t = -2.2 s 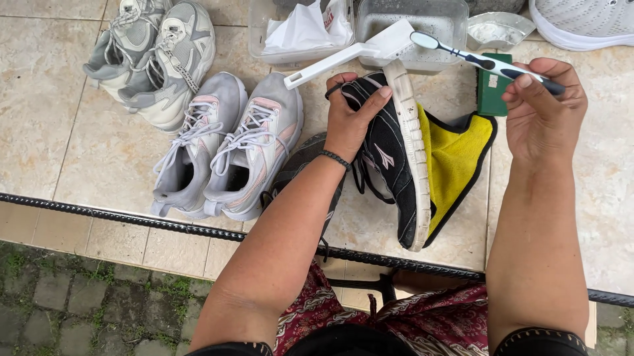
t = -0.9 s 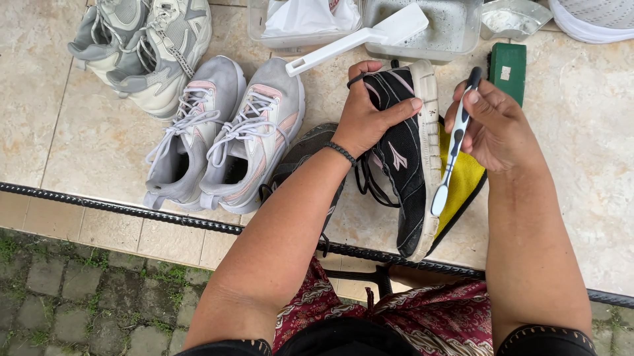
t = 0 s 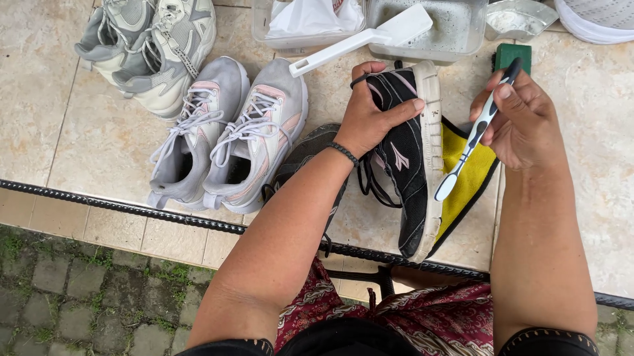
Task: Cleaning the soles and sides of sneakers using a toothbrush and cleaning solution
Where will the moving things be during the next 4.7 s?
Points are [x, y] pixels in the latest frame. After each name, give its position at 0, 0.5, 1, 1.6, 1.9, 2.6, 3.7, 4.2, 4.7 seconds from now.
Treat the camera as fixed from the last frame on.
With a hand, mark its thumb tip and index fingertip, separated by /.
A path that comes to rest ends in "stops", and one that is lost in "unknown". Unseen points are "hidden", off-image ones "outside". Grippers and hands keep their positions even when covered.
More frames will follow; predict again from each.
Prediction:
white and dark blue toothbrush: [478, 131] [471, 153] [449, 176] [479, 152] [492, 141] [477, 151] [469, 134] [473, 124] [500, 96]
right hand: [497, 86]/[490, 86] [480, 119]/[480, 107] [452, 146]/[448, 136] [488, 115]/[489, 104] [506, 102]/[507, 93] [486, 114]/[488, 107] [481, 95]/[481, 96] [488, 82]/[488, 87] [535, 63]/[536, 68]

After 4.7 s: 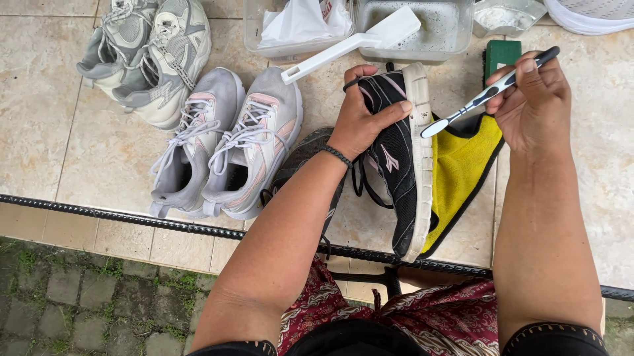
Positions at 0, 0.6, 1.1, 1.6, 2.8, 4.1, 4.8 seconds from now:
white and dark blue toothbrush: [489, 93] [488, 94] [462, 118] [463, 119] [477, 100] [491, 86] [490, 92]
right hand: [521, 59]/[523, 64] [520, 61]/[518, 68] [482, 78]/[477, 80] [480, 80]/[480, 83] [500, 68]/[502, 73] [528, 53]/[524, 64] [525, 57]/[524, 61]

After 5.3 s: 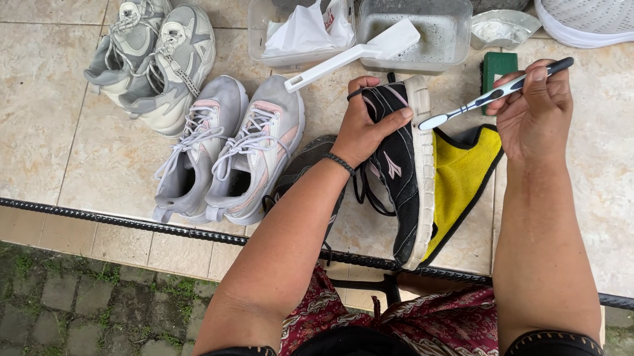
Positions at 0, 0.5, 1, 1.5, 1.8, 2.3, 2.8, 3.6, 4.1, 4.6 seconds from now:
white and dark blue toothbrush: [495, 94] [499, 94] [499, 96] [508, 94] [498, 105] [486, 108] [464, 142] [474, 112] [525, 64] [496, 73]
right hand: [536, 66]/[533, 69] [535, 67]/[534, 72] [534, 67]/[533, 73] [547, 62]/[549, 68] [525, 71]/[531, 75] [510, 76]/[516, 84] [468, 101]/[465, 106] [497, 77]/[500, 87] [577, 62]/[562, 69] [526, 73]/[545, 78]

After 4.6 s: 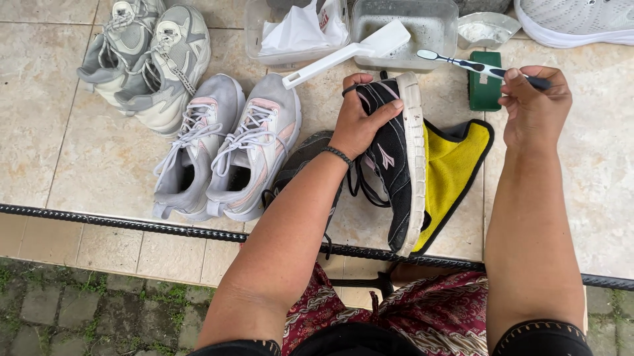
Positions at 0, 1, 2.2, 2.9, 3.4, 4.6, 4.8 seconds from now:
white and dark blue toothbrush: [481, 68] [467, 80] [447, 118] [446, 58] [441, 53] stops
green block brush: [484, 82] [484, 82] [484, 82] [484, 82] [485, 77] [539, 91] [539, 94]
right hand: [509, 68]/[526, 73] [488, 118]/[497, 112] [473, 136]/[469, 129] [461, 76]/[471, 69] [467, 99]/[497, 81] [485, 96]/[528, 114] [484, 95]/[526, 115]

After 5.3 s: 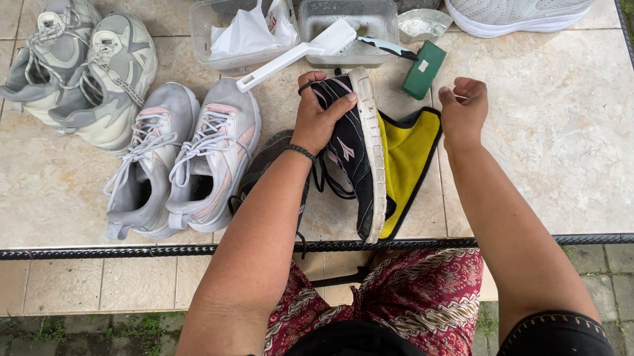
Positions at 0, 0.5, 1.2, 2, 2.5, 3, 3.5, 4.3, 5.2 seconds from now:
yellow and gray cloth: [406, 158] [406, 158] [420, 155] [369, 179] [370, 176] [375, 168] [377, 170] [379, 189] [381, 192]
right hand: [444, 87]/[460, 84] [433, 123]/[442, 108] [489, 107]/[497, 100] [361, 99]/[363, 94] [360, 109]/[372, 91] [395, 92]/[383, 87] [371, 101]/[370, 98] [368, 134]/[364, 134] [370, 138]/[369, 137]

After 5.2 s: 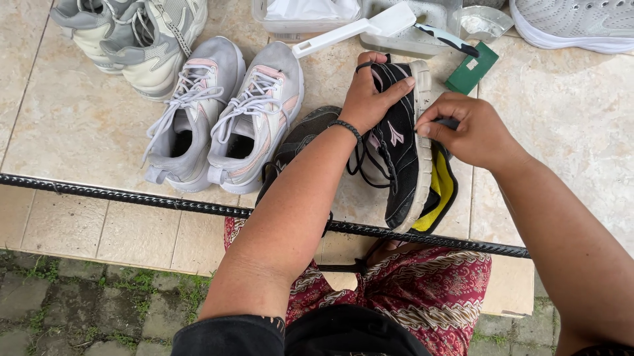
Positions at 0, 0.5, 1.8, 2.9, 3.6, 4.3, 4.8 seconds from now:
yellow and gray cloth: [441, 178] [436, 183] [436, 183] [435, 183] [439, 189] [434, 198] [437, 198]
left hand: [410, 81]/[385, 63] [409, 82]/[385, 64] [413, 81]/[385, 60] [420, 87]/[387, 61] [418, 92]/[389, 66] stops
right hand: [419, 127]/[418, 126] [422, 127]/[420, 127] [416, 129]/[417, 127] [422, 118]/[422, 117] [415, 151]/[417, 151] [409, 176]/[413, 178] [414, 170]/[415, 171]

